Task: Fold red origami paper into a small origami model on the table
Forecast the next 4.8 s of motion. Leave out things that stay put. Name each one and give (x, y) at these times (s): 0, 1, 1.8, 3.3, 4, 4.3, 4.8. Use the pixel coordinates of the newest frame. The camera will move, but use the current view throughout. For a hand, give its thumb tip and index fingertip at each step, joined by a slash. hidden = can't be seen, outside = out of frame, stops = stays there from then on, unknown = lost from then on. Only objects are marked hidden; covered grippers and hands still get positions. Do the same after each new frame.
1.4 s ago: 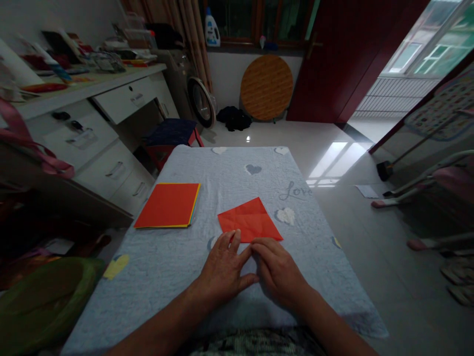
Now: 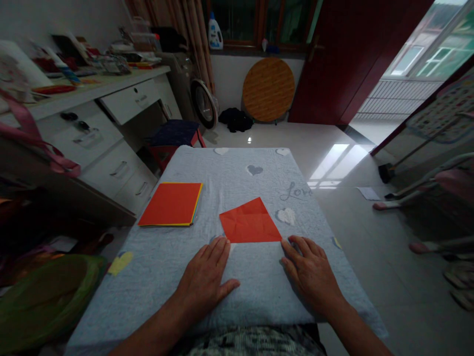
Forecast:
left hand: (235, 278)/(231, 246) (231, 240)/(239, 236) (221, 235)/(224, 237) (217, 233)/(221, 234) (217, 233)/(217, 219) (217, 233)/(222, 224) (214, 232)/(219, 234)
right hand: (286, 258)/(281, 244) (257, 244)/(256, 245) (274, 244)/(258, 223) (254, 254)/(251, 242) (259, 254)/(251, 247) (253, 257)/(248, 246) (260, 254)/(249, 247)

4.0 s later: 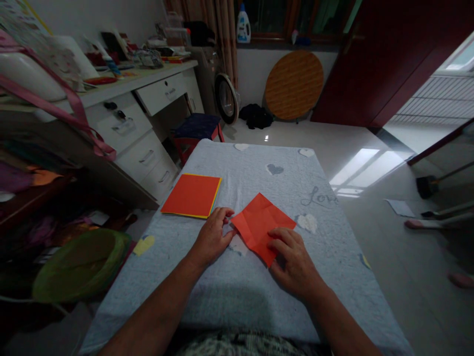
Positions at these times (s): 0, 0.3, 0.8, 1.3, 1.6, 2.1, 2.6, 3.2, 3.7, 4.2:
left hand: (233, 229)/(235, 216) (233, 230)/(239, 221) (230, 229)/(235, 232) (229, 229)/(236, 230) (231, 228)/(236, 230) (227, 224)/(233, 225) (227, 223)/(231, 224) (225, 220)/(227, 223) (230, 226)/(236, 227) (231, 226)/(233, 230)
right hand: (275, 259)/(268, 250) (270, 261)/(265, 249) (277, 259)/(266, 249) (279, 255)/(268, 244) (280, 255)/(268, 242) (264, 268)/(266, 241) (291, 247)/(287, 222) (293, 247)/(293, 222) (292, 240)/(290, 222) (285, 241)/(288, 224)

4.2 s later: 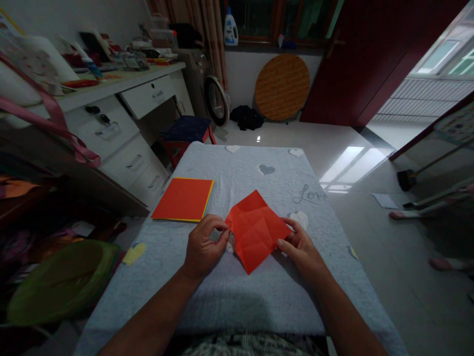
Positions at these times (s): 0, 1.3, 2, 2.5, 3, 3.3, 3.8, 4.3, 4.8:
creased red origami sheet: (256, 229) (257, 230) (265, 219) (263, 224) (258, 224) (258, 224) (259, 221) stops
left hand: (224, 228)/(227, 231) (227, 230)/(238, 221) (233, 232)/(238, 224) (234, 229)/(239, 226) (231, 231)/(237, 232) (232, 231)/(237, 233) (230, 232)/(235, 234) (233, 231)/(234, 233) (232, 234)/(237, 225)
right hand: (277, 239)/(281, 222) (278, 241)/(287, 214) (278, 237)/(291, 212) (275, 241)/(293, 212) (277, 253)/(267, 229) (272, 251)/(259, 231) (263, 247)/(257, 248) (269, 238)/(272, 246) (270, 234)/(270, 236)

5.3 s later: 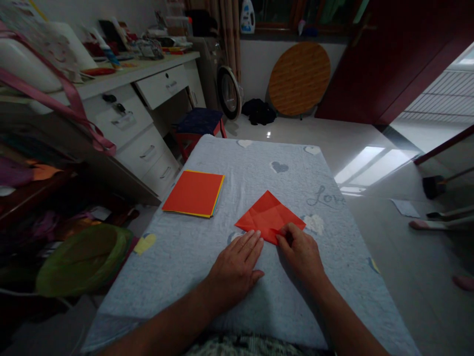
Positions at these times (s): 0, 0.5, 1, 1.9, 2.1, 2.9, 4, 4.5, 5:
right hand: (280, 236)/(282, 239) (281, 233)/(283, 237) (282, 232)/(284, 236) (282, 231)/(285, 236) (282, 230)/(284, 236) (282, 231)/(284, 236) (282, 231)/(283, 235) (286, 231)/(286, 221) (290, 230)/(290, 219)

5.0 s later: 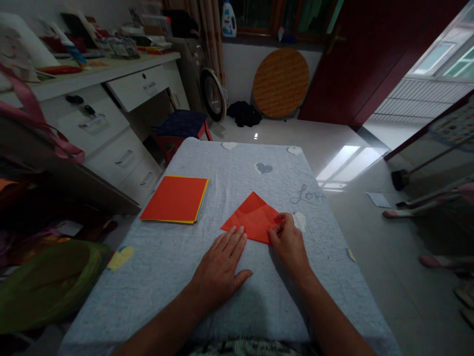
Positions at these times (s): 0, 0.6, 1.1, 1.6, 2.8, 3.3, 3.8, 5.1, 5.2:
creased red origami sheet: (253, 219) (253, 218) (255, 218) (256, 218) (259, 218) (259, 225) (254, 230) (252, 226) (252, 226)
left hand: (250, 270)/(247, 237) (249, 270)/(246, 237) (250, 269)/(246, 236) (238, 260)/(229, 231) (248, 245)/(261, 241) (223, 243)/(231, 244) (223, 245)/(225, 249) (228, 261)/(237, 250) (228, 259)/(236, 244)
right hand: (274, 229)/(275, 219) (272, 230)/(267, 230) (256, 253)/(248, 233) (260, 254)/(251, 235) (266, 247)/(262, 244) (275, 250)/(268, 250) (266, 262)/(257, 256) (268, 243)/(273, 248) (268, 243)/(272, 248)

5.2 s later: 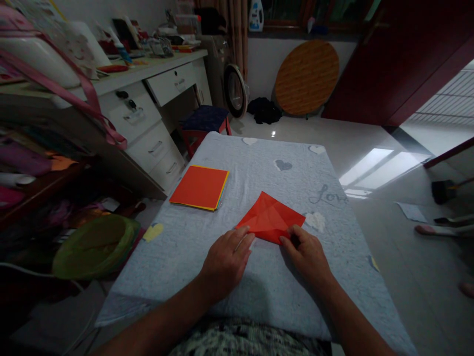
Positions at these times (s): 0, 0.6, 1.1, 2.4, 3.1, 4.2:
left hand: (245, 247)/(253, 235) (242, 227)/(245, 230) (242, 221)/(242, 224) (262, 271)/(265, 235) (261, 271)/(263, 234) (253, 268)/(254, 230)
right hand: (284, 238)/(288, 243) (282, 240)/(282, 246) (283, 235)/(285, 228) (284, 233)/(281, 233) stops

